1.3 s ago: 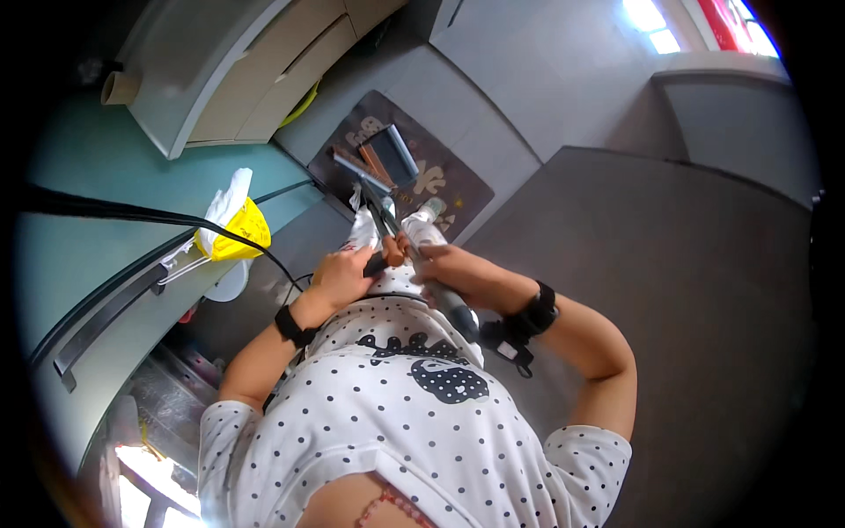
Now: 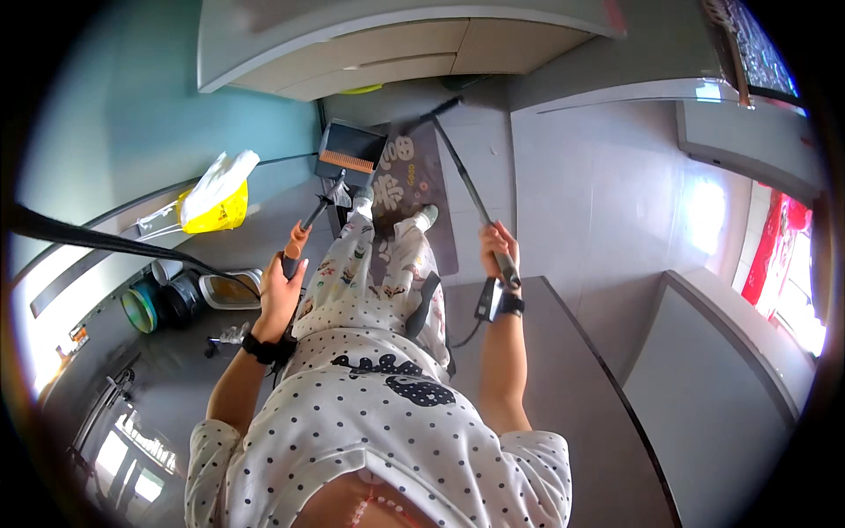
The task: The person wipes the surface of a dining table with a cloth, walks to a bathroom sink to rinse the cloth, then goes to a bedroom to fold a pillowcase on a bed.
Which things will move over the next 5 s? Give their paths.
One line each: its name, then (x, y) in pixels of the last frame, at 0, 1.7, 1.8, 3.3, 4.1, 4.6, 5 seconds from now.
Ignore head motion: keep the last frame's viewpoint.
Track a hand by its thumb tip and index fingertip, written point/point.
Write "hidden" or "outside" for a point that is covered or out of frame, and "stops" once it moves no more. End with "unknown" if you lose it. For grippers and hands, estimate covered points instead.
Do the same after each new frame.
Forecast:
gray long-handled broom: (462, 172) (471, 202) (473, 203) (540, 229) (469, 213) (502, 245) (483, 222)
long-handled dustpan with orange comb: (350, 153) (364, 154) (362, 153) (448, 188) (416, 171) (409, 176) (432, 154)
left hand: (304, 257)/(291, 253) (309, 269)/(297, 263) (307, 267)/(295, 262) (357, 261)/(347, 257) (313, 214)/(307, 208) (310, 201)/(304, 198) (341, 152)/(342, 146)
right hand: (503, 223)/(499, 232) (508, 223)/(508, 229) (509, 223)/(510, 230) (527, 279)/(533, 266) (470, 284)/(468, 295) (503, 316)/(503, 305) (478, 255)/(479, 248)

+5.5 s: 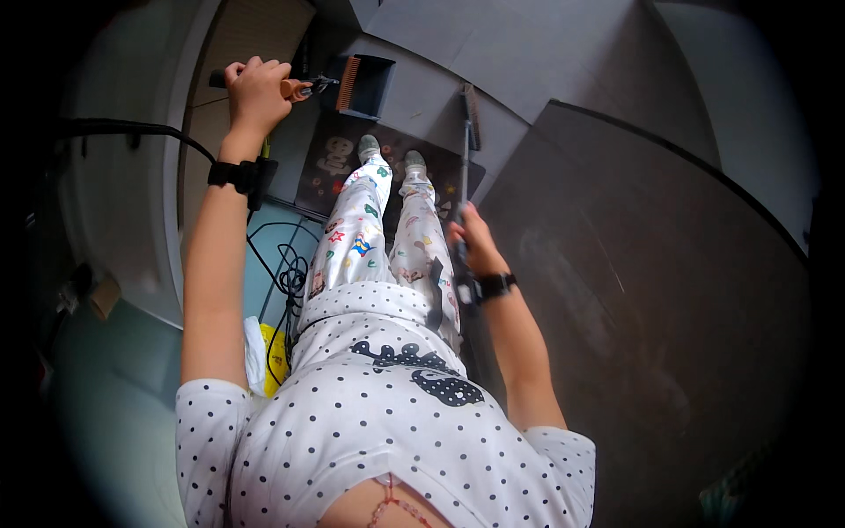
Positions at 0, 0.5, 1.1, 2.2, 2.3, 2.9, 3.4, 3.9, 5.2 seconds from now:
gray long-handled broom: (465, 169) (417, 159) (438, 246) outside outside (117, 488) (87, 449) (65, 431) (28, 259)
long-handled dustpan with orange comb: (362, 86) (357, 100) (308, 189) (244, 491) (209, 500) (135, 450) (106, 430) (80, 408) (34, 257)
left hand: (301, 79)/(288, 74) (309, 88)/(299, 81) (230, 141)/(208, 133) (231, 458)/(208, 457) (204, 477)/(188, 478) (125, 435)/(117, 435) (92, 411)/(89, 413) (69, 388)/(65, 390) (29, 251)/(28, 253)
right hand: (466, 203)/(458, 199) (475, 232)/(458, 223) (522, 287)/(506, 293) outside/(268, 527) outside (116, 469)/(112, 456) (80, 430)/(80, 422) (58, 412)/(60, 403) (37, 224)/(39, 223)

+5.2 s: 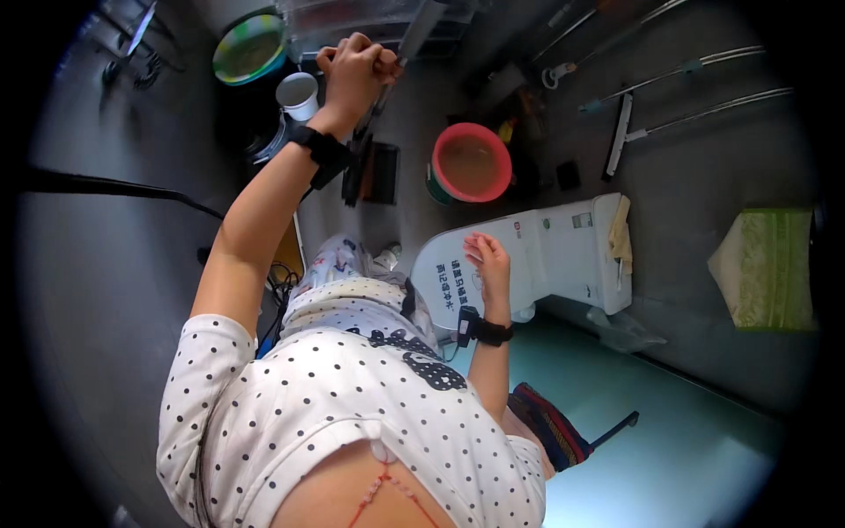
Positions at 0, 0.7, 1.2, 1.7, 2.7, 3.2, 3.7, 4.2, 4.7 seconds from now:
gray long-handled broom: (376, 106) outside outside (496, 14) hidden hidden hidden hidden hidden
long-handled dustpan with orange comb: (378, 172) (501, 2) (519, 23) (502, 58) hidden hidden hidden hidden hidden
left hand: (388, 70)/(384, 52) outside (502, 8)/outside (471, 121)/(476, 122) (477, 456)/(478, 454) outside (599, 524)/(600, 521) (652, 471)/(655, 468) (683, 425)/(688, 423)
right hand: (477, 239)/(471, 234) (526, 95)/(520, 97) (528, 107)/(523, 109) (489, 184)/(483, 185) (451, 459)/(451, 455) outside outside/(577, 526) (640, 475)/(640, 472) (697, 415)/(700, 409)

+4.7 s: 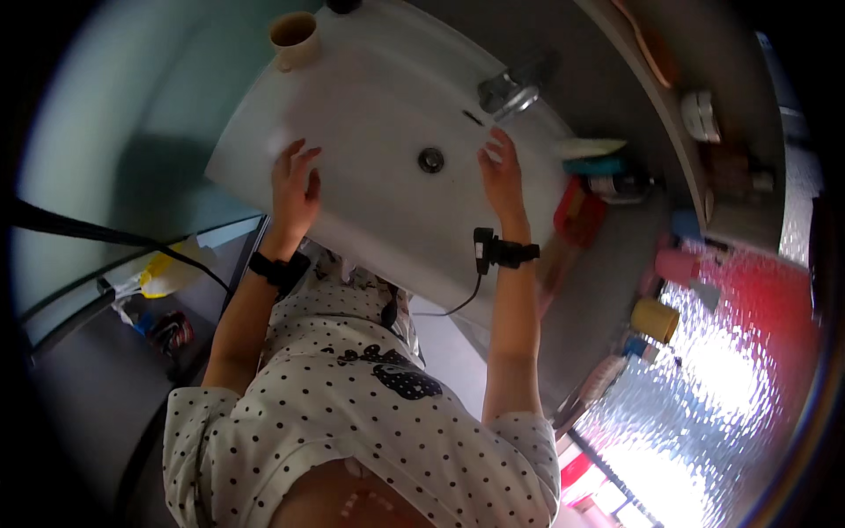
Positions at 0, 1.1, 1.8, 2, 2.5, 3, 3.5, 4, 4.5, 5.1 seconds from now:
chrome swivel faucet spout: (526, 90) (540, 87) (575, 83) (567, 80) (563, 85) (530, 75) (537, 97) stops
left hand: (314, 169)/(319, 149) (289, 183)/(285, 172) (293, 161)/(289, 150) (298, 161)/(293, 150) (302, 167)/(299, 156) (297, 166)/(294, 155) (278, 171)/(273, 159) (239, 205)/(228, 188) unknown
right hand: (483, 150)/(496, 129) (502, 99)/(505, 92) (561, 131)/(562, 119) (552, 131)/(554, 121) (548, 137)/(551, 126) (490, 81)/(499, 82) (511, 98)/(526, 88) (503, 148)/(525, 98) (462, 305)/(476, 294) outside

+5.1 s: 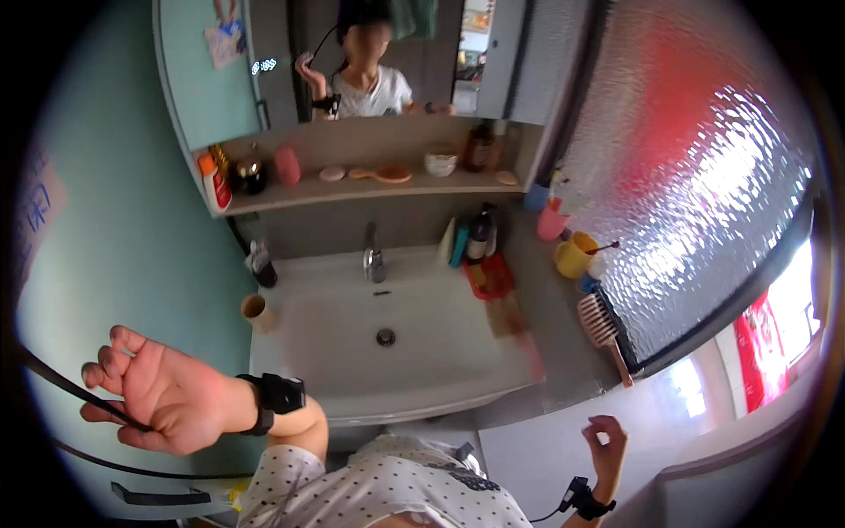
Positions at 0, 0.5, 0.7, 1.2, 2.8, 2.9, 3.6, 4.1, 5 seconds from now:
right hand: (589, 430)/(591, 424) (705, 461)/(707, 459) (718, 461)/(718, 461) unknown

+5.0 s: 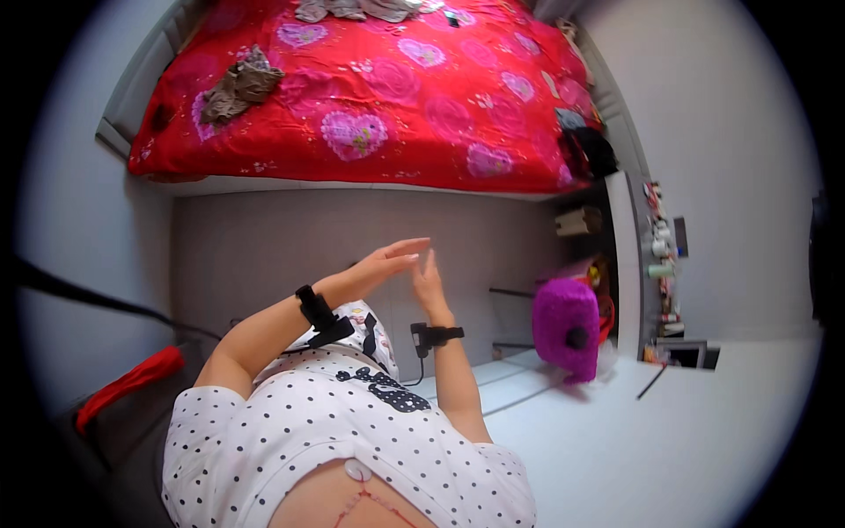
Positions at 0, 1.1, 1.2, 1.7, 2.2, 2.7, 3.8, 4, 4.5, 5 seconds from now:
pale cartoon-print cloth with pink trim: (363, 9) (363, 9) (363, 9) (363, 9) (363, 9) (359, 2) outside outside outside outside
left hand: (409, 244)/(424, 241) (325, 116)/(329, 120) (315, 116)/(319, 119) (305, 124)/(309, 128) (344, 120)/(349, 126) (338, 109)/(342, 114) outside outside outside outside
right hand: (408, 261)/(421, 242) (441, 110)/(446, 101) (436, 94)/(439, 86) (395, 55)/(394, 50) (381, 54)/(373, 43) (374, 48)/(369, 40) outside outside outside outside

